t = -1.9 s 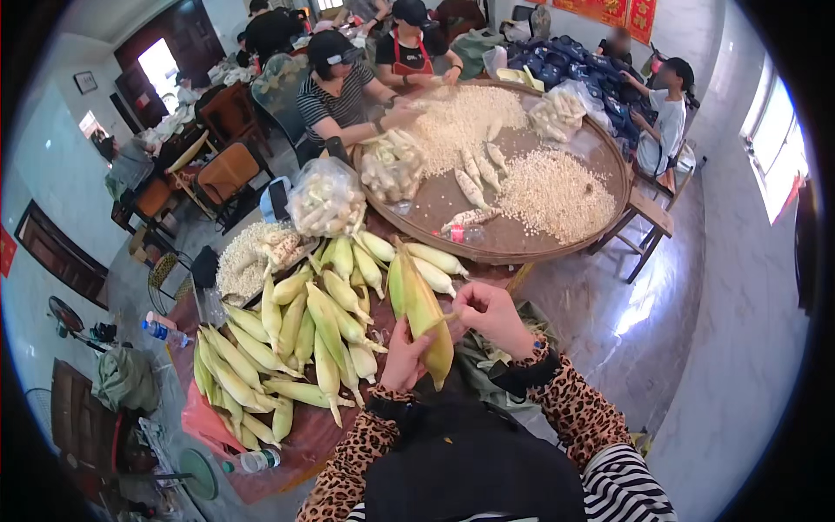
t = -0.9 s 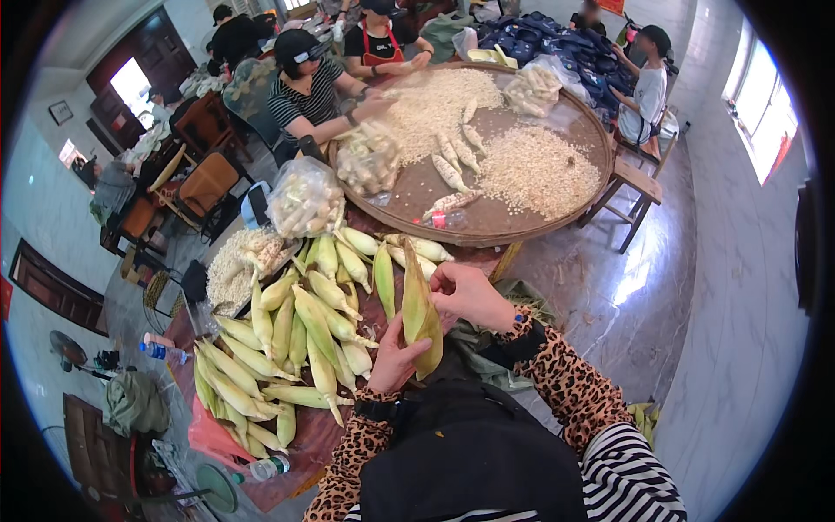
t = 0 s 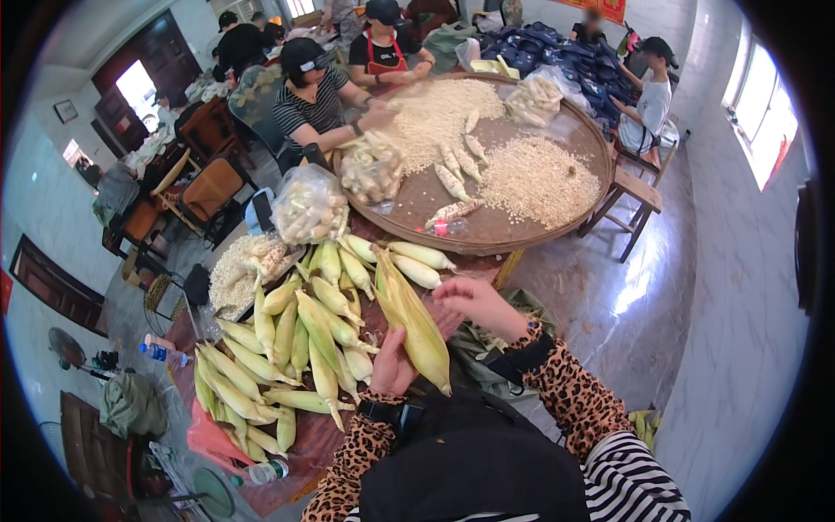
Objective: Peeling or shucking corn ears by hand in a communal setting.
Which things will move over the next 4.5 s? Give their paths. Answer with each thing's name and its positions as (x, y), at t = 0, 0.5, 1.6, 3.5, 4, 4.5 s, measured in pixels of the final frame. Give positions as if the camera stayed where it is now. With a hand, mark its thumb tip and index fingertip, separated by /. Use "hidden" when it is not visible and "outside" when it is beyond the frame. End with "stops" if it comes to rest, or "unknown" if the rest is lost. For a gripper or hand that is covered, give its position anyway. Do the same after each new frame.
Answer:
pale green ear of corn: (415, 324) (404, 314) (364, 330) (394, 317) (382, 314) (365, 313)
bunch of corn husk strips: hidden hidden (456, 349) hidden (455, 305) (471, 288)
left hand: (403, 328)/(414, 312) (409, 330)/(401, 307) (354, 323)/(363, 313) (413, 327)/(393, 308) (395, 312)/(372, 299) (370, 312)/(356, 299)
right hand: (443, 298)/(437, 291) (430, 326)/(432, 320) (467, 309)/(471, 315) (424, 329)/(428, 324) (458, 287)/(454, 291) (464, 284)/(465, 290)

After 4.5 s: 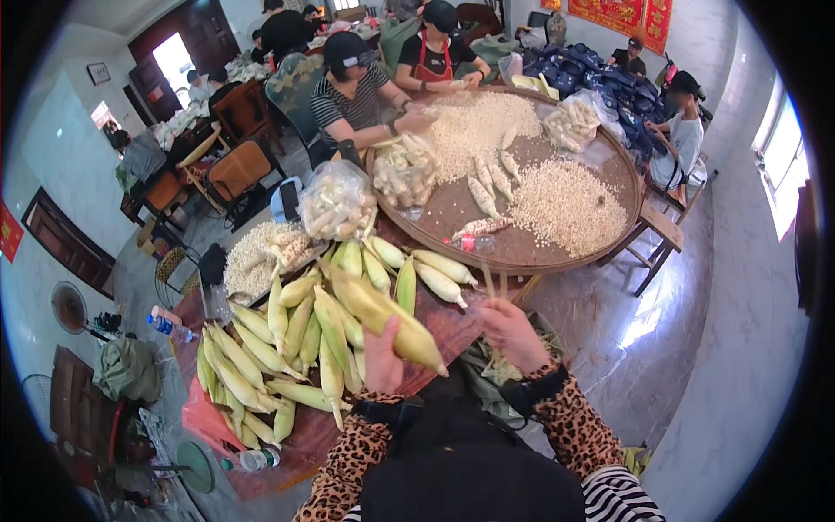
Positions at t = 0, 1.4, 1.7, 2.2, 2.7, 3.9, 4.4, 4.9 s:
pale green ear of corn: (388, 321) (405, 325) (398, 329) (366, 333) (397, 342) (382, 337) (421, 349) (421, 347)
bunch of corn husk strips: (497, 311) (445, 337) (465, 330) (518, 323) (426, 332) (523, 326) (441, 332) (441, 332)
left hand: (393, 320)/(380, 305) (431, 340)/(406, 318) (415, 334)/(390, 316) (364, 329)/(352, 316) (401, 344)/(383, 324) (361, 330)/(369, 319) (423, 343)/(411, 327) (425, 346)/(411, 327)
right hand: (490, 306)/(491, 312) (437, 346)/(441, 340) (464, 321)/(469, 318) (522, 305)/(521, 313) (419, 347)/(426, 342) (521, 313)/(524, 326) (439, 348)/(450, 344) (443, 349)/(446, 344)

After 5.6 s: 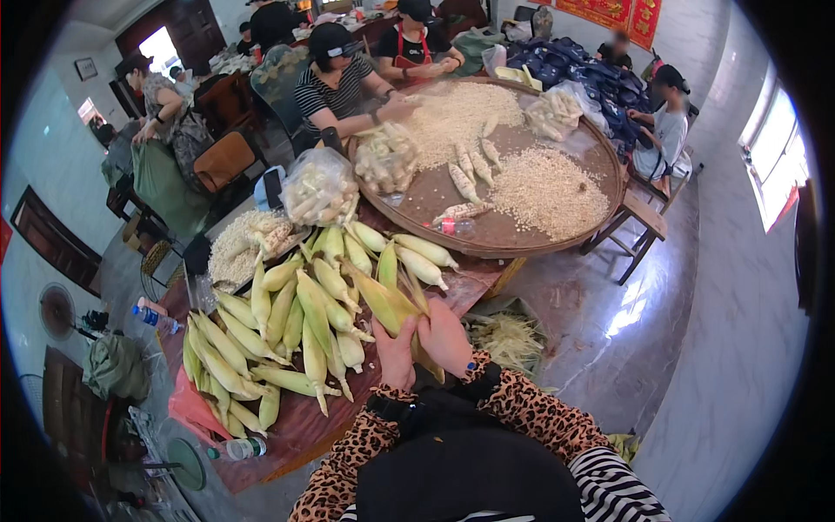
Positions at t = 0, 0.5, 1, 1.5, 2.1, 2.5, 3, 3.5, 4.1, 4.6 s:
pale green ear of corn: (395, 316) (354, 319) (390, 320) (392, 318) (372, 319) (346, 326) (383, 319) (383, 321) (381, 324) (346, 327)
bunch of corn husk strips: (420, 303) (499, 311) (408, 304) (412, 303) (439, 299) (470, 309) (418, 309) (414, 315) (449, 296) (492, 300)
left hand: (411, 321)/(388, 306) (340, 309)/(339, 298) (393, 317)/(371, 300) (397, 320)/(377, 299) (382, 318)/(351, 303) (334, 316)/(328, 306) (396, 323)/(368, 302) (400, 326)/(369, 303) (379, 320)/(360, 304) (331, 320)/(332, 310)
right hand: (422, 315)/(428, 314) (497, 295)/(506, 302) (406, 318)/(413, 312) (409, 318)/(409, 312) (428, 302)/(431, 302) (466, 295)/(474, 301) (411, 324)/(415, 320) (411, 333)/(413, 327) (435, 301)/(433, 306) (493, 279)/(496, 291)

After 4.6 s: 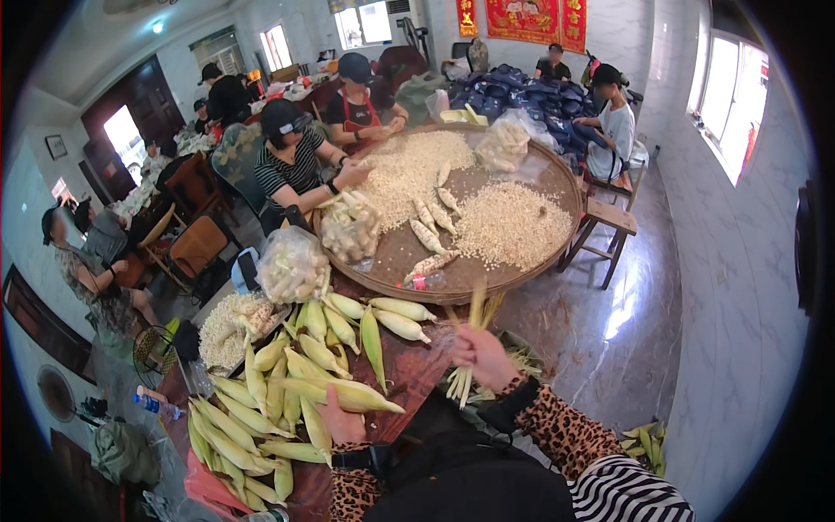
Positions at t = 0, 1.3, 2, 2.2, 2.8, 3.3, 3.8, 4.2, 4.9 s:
pale green ear of corn: (341, 394) (368, 370) (356, 379) (375, 371) (337, 392) (338, 428) (341, 440) (354, 435) (379, 425)
bunch of corn husk strips: (470, 345) (426, 352) (425, 357) (389, 346) (490, 375) (548, 378) hidden hidden hidden
left hand: (325, 390)/(325, 380) (381, 369)/(351, 359) (358, 377)/(335, 368) (394, 376)/(358, 360) (323, 388)/(332, 378) (320, 420)/(332, 412) (324, 429)/(339, 425) (350, 413)/(369, 408) (365, 411)/(384, 407)
right hand: (466, 325)/(471, 336) (421, 355)/(425, 352) (410, 356)/(412, 360) (386, 365)/(392, 360) (482, 359)/(493, 370) (545, 365)/(543, 367) (415, 398)/(420, 398) (449, 403)/(451, 405) (484, 368)/(483, 373)

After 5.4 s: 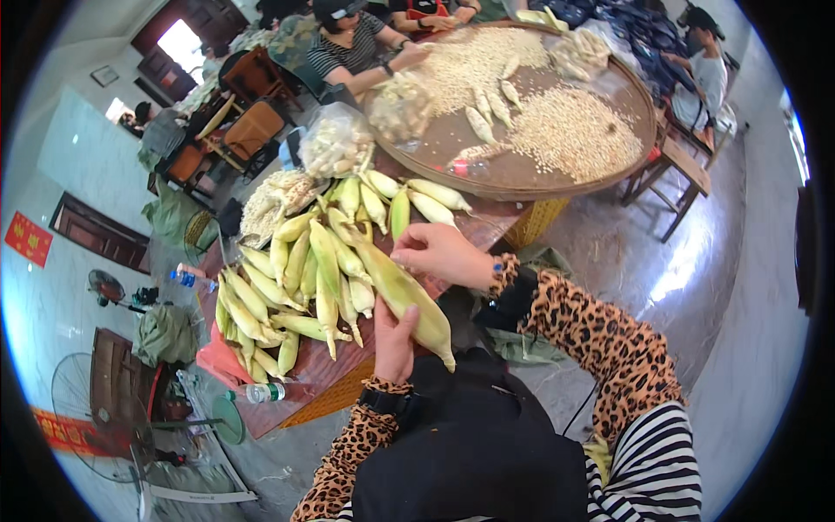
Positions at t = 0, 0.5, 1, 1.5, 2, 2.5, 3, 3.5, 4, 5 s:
pale green ear of corn: (406, 298) (419, 288) (373, 266) (351, 261) (334, 254) (328, 247) (350, 240) (336, 241) (336, 256) (322, 250)
left hand: (414, 305)/(395, 280) (432, 298)/(407, 268) (382, 272)/(372, 249) (346, 262)/(361, 250) (313, 264)/(357, 250) (339, 260)/(334, 246) (356, 255)/(350, 245) (343, 252)/(348, 242) (334, 252)/(347, 249) (322, 249)/(325, 241)
right hand: (397, 256)/(403, 255) (408, 248)/(419, 243) (374, 229)/(383, 229) (354, 224)/(358, 227) (341, 218)/(340, 219) (324, 227)/(335, 223) (344, 224)/(355, 224) (335, 229)/(342, 230) (336, 236)/(339, 238) (373, 227)/(371, 230)

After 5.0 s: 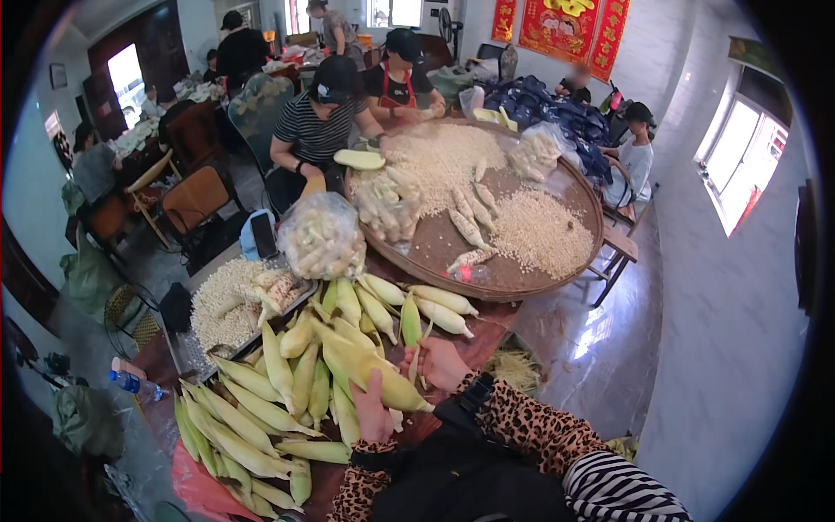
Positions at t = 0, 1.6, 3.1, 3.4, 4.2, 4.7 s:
pale green ear of corn: (370, 371) (405, 374) (406, 373) (403, 369) (413, 370) (393, 372)
bunch of corn husk strips: (417, 358) (442, 344) hidden (440, 345) (435, 344) (442, 336)
left hand: (379, 371)/(365, 359) (405, 370)/(384, 359) (411, 373)/(387, 364) (409, 374)/(378, 359) (395, 369)/(385, 354) (398, 373)/(373, 362)
right hand: (416, 340)/(414, 343) (439, 342)/(436, 344) (420, 373)/(420, 365) (439, 342)/(437, 342) (428, 358)/(425, 353) (405, 375)/(407, 364)

